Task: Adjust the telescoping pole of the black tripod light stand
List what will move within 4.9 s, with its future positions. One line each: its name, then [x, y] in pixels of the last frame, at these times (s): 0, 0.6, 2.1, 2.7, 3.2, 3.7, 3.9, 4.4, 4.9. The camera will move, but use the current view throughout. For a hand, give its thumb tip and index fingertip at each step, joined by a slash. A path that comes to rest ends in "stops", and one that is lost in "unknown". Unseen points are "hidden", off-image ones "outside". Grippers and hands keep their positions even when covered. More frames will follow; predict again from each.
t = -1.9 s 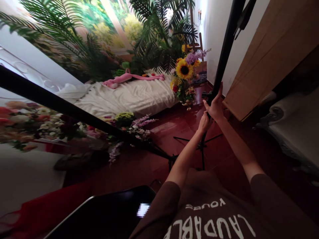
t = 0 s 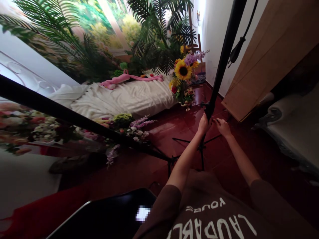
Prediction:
black tripod light stand: [215, 93] [214, 94] [212, 109] stops
black tripod light stand: [100, 129] [100, 129] [95, 123] [98, 127] [93, 128] [74, 122] [74, 120] [74, 122] [85, 123]
left hand: [212, 117]/[209, 114] [213, 117]/[208, 113] [137, 143]/[137, 143] [137, 144]/[138, 142] [129, 138]/[130, 137] [98, 123]/[100, 118] [98, 122]/[100, 118] [94, 125]/[104, 122] [103, 127]/[102, 121]
right hand: [214, 120]/[213, 122] [213, 116]/[214, 123] [153, 143]/[155, 152] [149, 146]/[156, 144] [148, 149]/[153, 141] [150, 149]/[144, 142] [150, 148]/[146, 141] [145, 143]/[150, 147] [147, 140]/[152, 146]

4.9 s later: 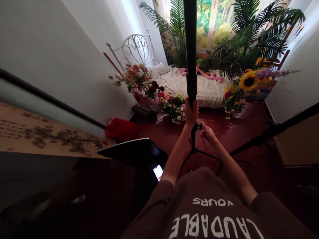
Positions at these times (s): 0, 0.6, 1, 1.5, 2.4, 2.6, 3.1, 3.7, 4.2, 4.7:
black tripod light stand: [271, 132] [271, 132] [271, 132] [288, 119] [290, 120] [292, 118] [299, 115] [295, 116] [297, 115] [290, 118]
left hand: [196, 100]/[194, 96] [202, 137]/[201, 128] [230, 137]/[231, 132] [266, 140]/[264, 136] [263, 140]/[263, 136] [263, 139]/[264, 136] [264, 140]/[264, 136] [263, 139]/[263, 136] [263, 139]/[263, 135] [261, 138]/[260, 134]
right hand: [201, 124]/[201, 130] [243, 160]/[242, 160] [251, 156]/[249, 157] [269, 144]/[265, 146] [263, 135]/[265, 134] [267, 132]/[268, 131] [291, 118]/[292, 115] [268, 148]/[272, 142] [271, 143]/[272, 141] [268, 141]/[271, 143]

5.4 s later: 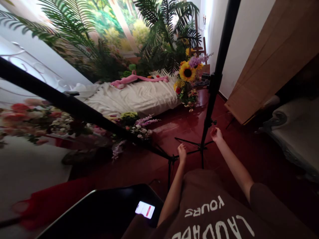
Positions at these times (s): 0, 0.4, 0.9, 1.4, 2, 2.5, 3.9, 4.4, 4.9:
black tripod light stand: [102, 121] [102, 121] [95, 118] [89, 120] [92, 121] [94, 122] [80, 120] [94, 124] [90, 131]
left hand: [180, 143]/[182, 144] [125, 147]/[128, 144] [136, 140]/[139, 138] [136, 141]/[140, 138] [136, 140]/[140, 138] [136, 140]/[140, 138] [139, 140]/[139, 137] unknown
right hand: [213, 126]/[216, 130] [190, 133]/[191, 134] [148, 137]/[155, 138] [148, 138]/[153, 139] [149, 137]/[152, 141] [148, 139]/[153, 138] [92, 122]/[43, 104] [128, 141]/[112, 133] [141, 150]/[127, 141]

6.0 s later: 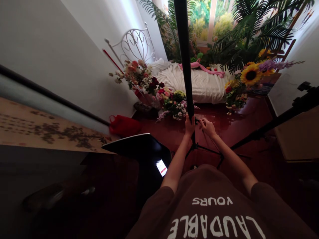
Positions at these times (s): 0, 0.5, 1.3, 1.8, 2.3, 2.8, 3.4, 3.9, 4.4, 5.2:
black tripod light stand: [291, 113] [291, 113] [289, 113] [294, 109] [293, 109] [291, 109] [303, 104] [292, 111] [293, 110] [287, 111]
left hand: [193, 116]/[192, 116] [192, 117]/[192, 115] [253, 133]/[253, 129] [264, 133]/[263, 129] [263, 133]/[262, 129] [265, 133]/[262, 129] [267, 133]/[263, 125] [265, 134]/[261, 121] [265, 132]/[264, 127] [265, 132]/[263, 126]
right hand: [199, 120]/[198, 122] [200, 121]/[198, 125] [273, 144]/[266, 143] [263, 138]/[263, 139] [265, 138]/[266, 140] [309, 109]/outside [281, 108]/[290, 95] [266, 120]/[270, 110] [268, 137]/[274, 131] [265, 135]/[267, 138]

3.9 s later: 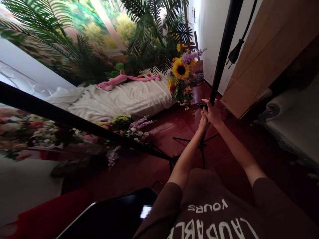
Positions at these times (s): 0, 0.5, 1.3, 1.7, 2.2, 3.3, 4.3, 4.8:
black tripod light stand: [214, 92] [215, 91] [213, 92] [214, 93] [210, 108] stops
black tripod light stand: [97, 131] [97, 131] [97, 131] [97, 131] [97, 131] [96, 126] [76, 126] [78, 125]
left hand: [212, 116]/[204, 107] [211, 115]/[209, 110] [212, 115]/[208, 110] [208, 120]/[207, 117] [143, 160]/[145, 161] [140, 143]/[139, 143] [102, 128]/[108, 126] [102, 129]/[108, 126]
right hand: [204, 107]/[202, 98] [213, 119]/[214, 112] [213, 116]/[215, 118] [213, 120]/[214, 121] [188, 147]/[186, 147] [145, 144]/[149, 145] [154, 150]/[148, 142] [146, 143]/[152, 145]

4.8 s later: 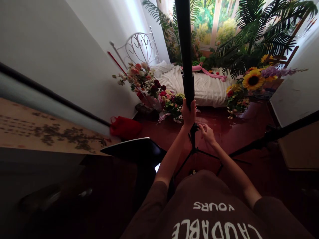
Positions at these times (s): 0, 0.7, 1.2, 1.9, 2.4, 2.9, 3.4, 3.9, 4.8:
black tripod light stand: [272, 136] [272, 136] [272, 136] [284, 128] [291, 124] [292, 123] [296, 121] [295, 121] [290, 122]
black tripod light stand: [189, 92] [190, 100] [190, 95] stops
left hand: [193, 101]/[193, 101] [193, 117]/[190, 111] [202, 143]/[197, 135] [266, 144]/[263, 138] [266, 144]/[264, 139] stops
right hand: [199, 126]/[201, 130] [199, 122]/[203, 132] [228, 139]/[225, 140] [275, 146]/[268, 148] [270, 145]/[265, 148] [272, 144]/[271, 141] unknown

